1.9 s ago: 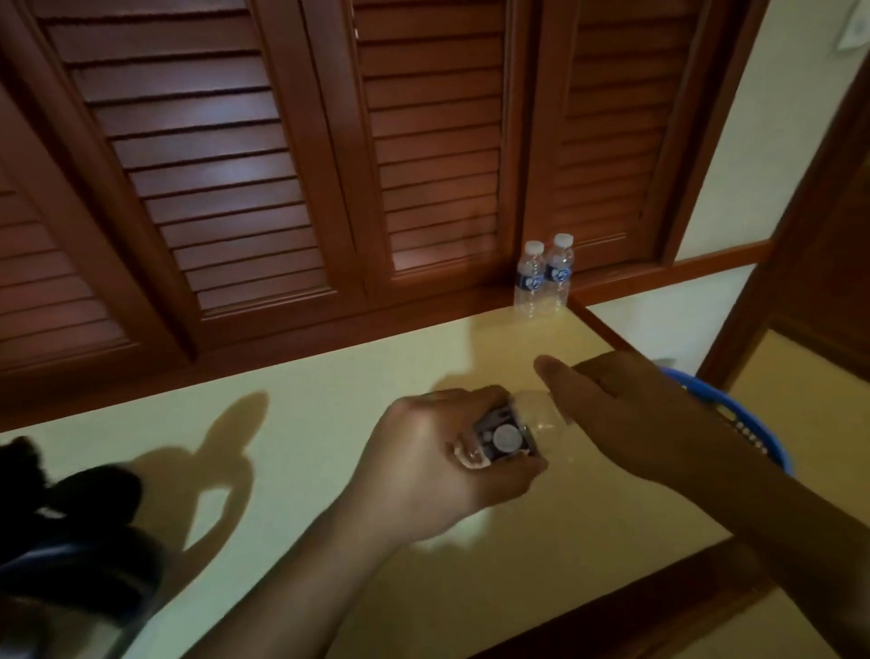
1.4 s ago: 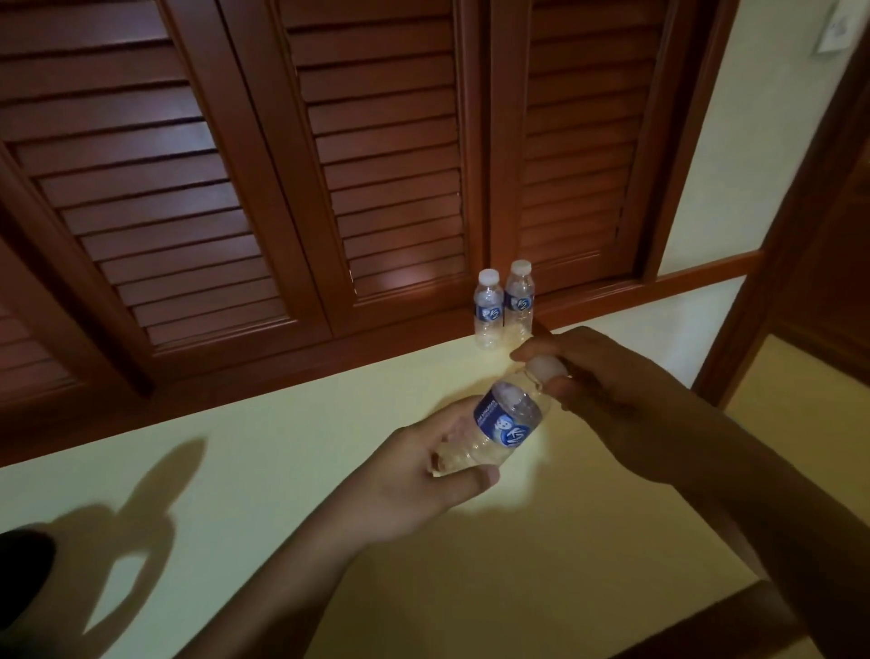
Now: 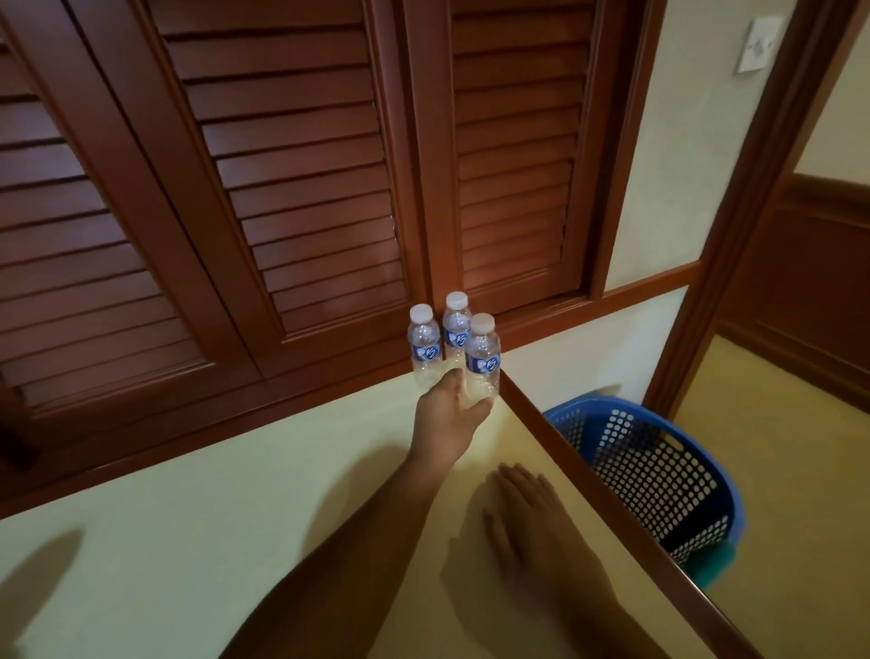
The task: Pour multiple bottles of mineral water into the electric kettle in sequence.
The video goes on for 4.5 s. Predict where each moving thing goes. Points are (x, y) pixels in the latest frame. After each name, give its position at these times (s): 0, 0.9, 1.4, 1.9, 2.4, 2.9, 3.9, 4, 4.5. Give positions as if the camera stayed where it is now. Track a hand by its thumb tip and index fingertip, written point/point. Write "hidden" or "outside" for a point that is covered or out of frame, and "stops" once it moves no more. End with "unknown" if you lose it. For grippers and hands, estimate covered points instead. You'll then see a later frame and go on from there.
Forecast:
small clear water bottle with blue label: (481, 363) hidden hidden hidden hidden hidden outside stops
left hand: (492, 400)/(474, 379) outside unknown
right hand: (503, 515)/(488, 461) outside unknown

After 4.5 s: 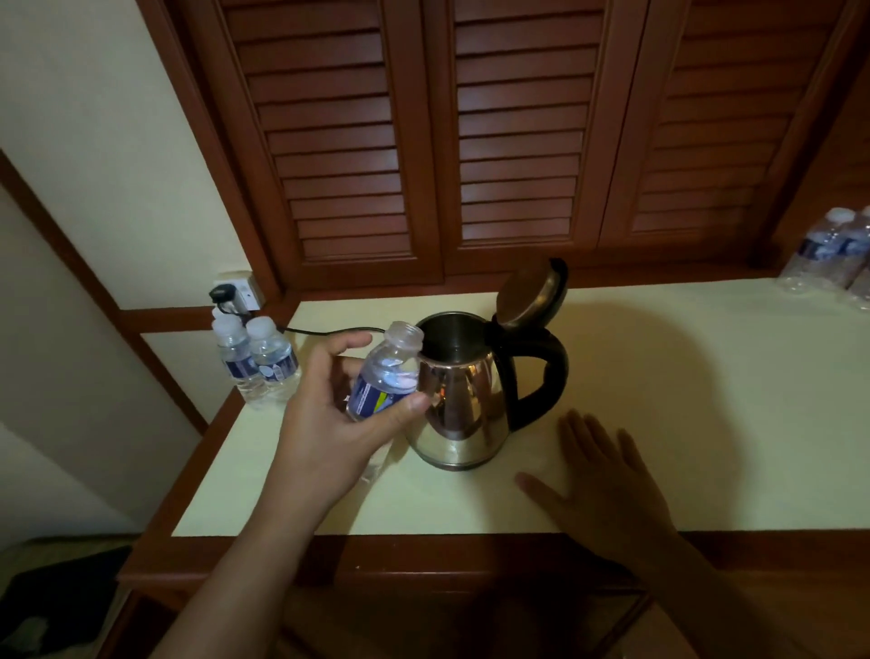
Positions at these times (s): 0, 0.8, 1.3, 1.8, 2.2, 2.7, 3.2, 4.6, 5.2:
small clear water bottle with blue and yellow label: (381, 394) (377, 326) (382, 314) (389, 294) (403, 278) (395, 318) (472, 446) outside outside
white bottle cap: hidden hidden hidden hidden (544, 464) (553, 455) (561, 419) hidden outside
left hand: (420, 401)/(379, 340) (394, 348)/(396, 290) (386, 339)/(404, 286) (385, 321)/(420, 284) (398, 303)/(439, 283) (406, 334)/(401, 276) (517, 481)/(520, 423) outside outside
right hand: (526, 474)/(566, 410) (527, 474)/(567, 412) (527, 473)/(568, 411) (534, 469)/(557, 412) (537, 471)/(542, 437) (552, 470)/(553, 445) (564, 438)/(558, 390) outside outside

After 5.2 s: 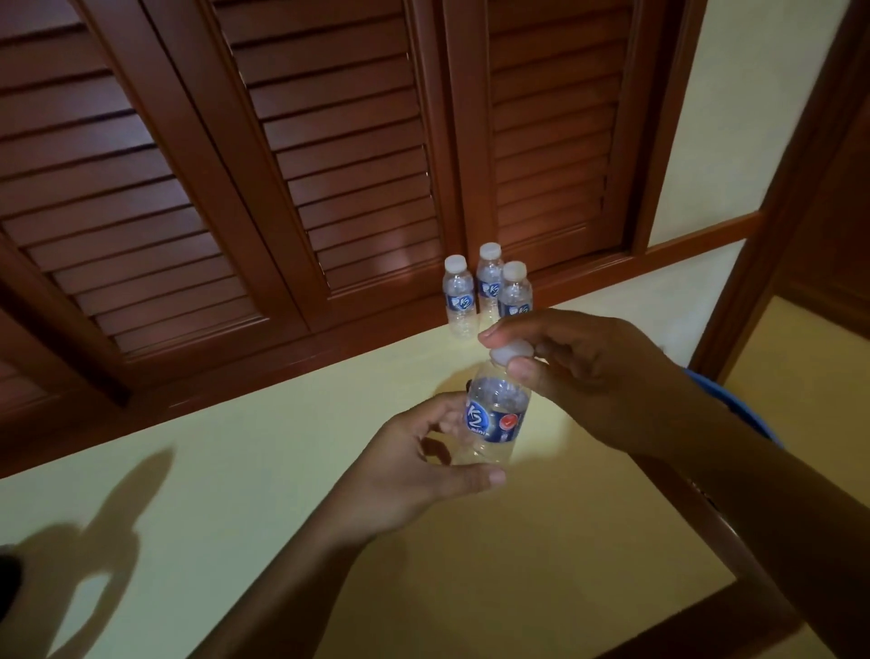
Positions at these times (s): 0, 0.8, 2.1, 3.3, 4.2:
small clear water bottle with blue and yellow label: (493, 412) (480, 325) hidden hidden hidden
white bottle cap: (511, 353) (473, 293) hidden hidden hidden
left hand: (498, 472)/(494, 414) (499, 351)/(478, 331) outside outside outside
right hand: (514, 362)/(489, 336) (524, 444)/(525, 409) outside outside unknown

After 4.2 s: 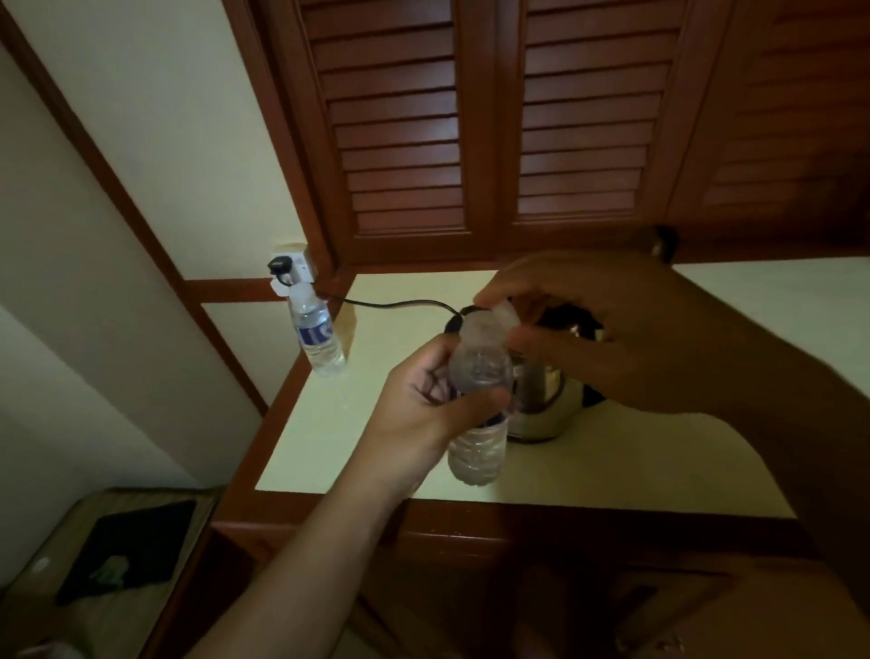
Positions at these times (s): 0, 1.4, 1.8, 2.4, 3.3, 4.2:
small clear water bottle with blue label: (480, 405) (458, 309) (463, 295) (459, 273) (476, 246) (513, 366)
white bottle cap: (500, 317) hidden hidden hidden hidden (614, 373)
left hand: (513, 397)/(498, 350) (506, 320)/(494, 268) (503, 318)/(491, 251) (491, 305)/(513, 251) (459, 291)/(507, 264) (543, 392)/(539, 334)
right hand: (515, 335)/(477, 299) (598, 456)/(631, 391) (597, 454)/(631, 393) (598, 456)/(632, 393) (610, 451)/(611, 410) (599, 399)/(598, 359)

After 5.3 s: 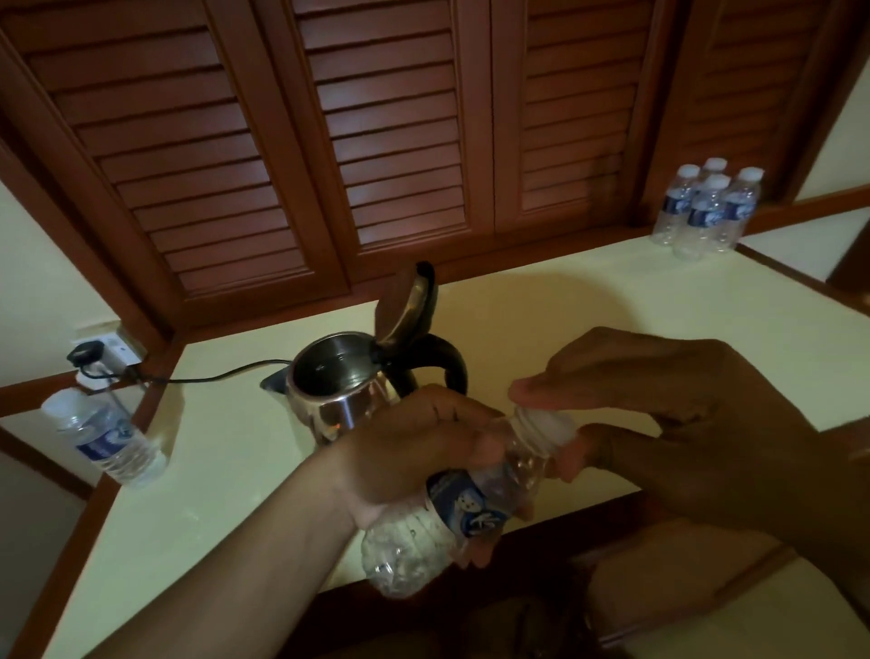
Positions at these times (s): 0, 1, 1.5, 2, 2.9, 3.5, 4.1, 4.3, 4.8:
small clear water bottle with blue label: (459, 505) (797, 263) (816, 258) (756, 233) (765, 232) stops
small clear water bottle with blue label: (109, 440) (109, 440) (109, 440) (109, 440) (109, 440) (109, 440) (109, 440) (109, 440) (87, 453)
white bottle cap: hidden (869, 201) (867, 195) (759, 197) (768, 199) (768, 199) hidden hidden hidden
white bottle cap: (64, 404) (64, 404) (64, 404) (64, 404) (64, 404) (64, 404) (64, 404) (64, 404) (47, 410)
left hand: (519, 466)/(539, 473) (787, 306)/(788, 260) (816, 301)/(805, 267) (778, 260)/(751, 244) (776, 263)/(749, 260) (609, 334)/(614, 302) (272, 516)/(254, 481) (115, 515)/(96, 483) (36, 472)/(11, 454)

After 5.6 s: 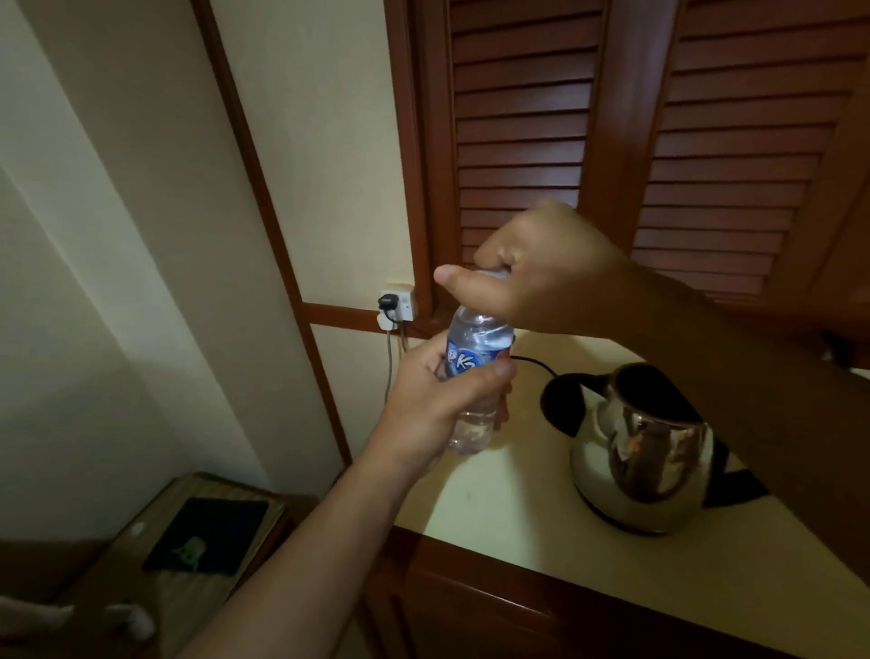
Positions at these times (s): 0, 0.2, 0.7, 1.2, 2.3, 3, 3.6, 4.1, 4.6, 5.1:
small clear water bottle with blue label: (474, 370) (496, 405) (612, 455) (633, 509) (589, 397) (580, 366) (582, 355) (593, 346) (597, 336) (589, 368)
white bottle cap: (491, 277) (537, 302) (662, 371) (728, 544) hidden (714, 566) hidden hidden hidden (743, 516)
left hand: (518, 366)/(502, 358) (531, 395)/(576, 405) (664, 468)/(655, 443) (709, 545)/(679, 498) (653, 429)/(593, 349) (618, 402)/(601, 333) (600, 386)/(619, 326) (598, 380)/(628, 323) (577, 368)/(627, 323) (624, 396)/(600, 344)
right hand: (442, 266)/(528, 287) (475, 288)/(544, 309) (672, 387)/(633, 353) (732, 566)/(739, 555) (704, 567)/(749, 503) (703, 569)/(750, 506) (717, 567)/(728, 521) (723, 569)/(724, 530) (723, 569)/(721, 532) (731, 534)/(743, 507)

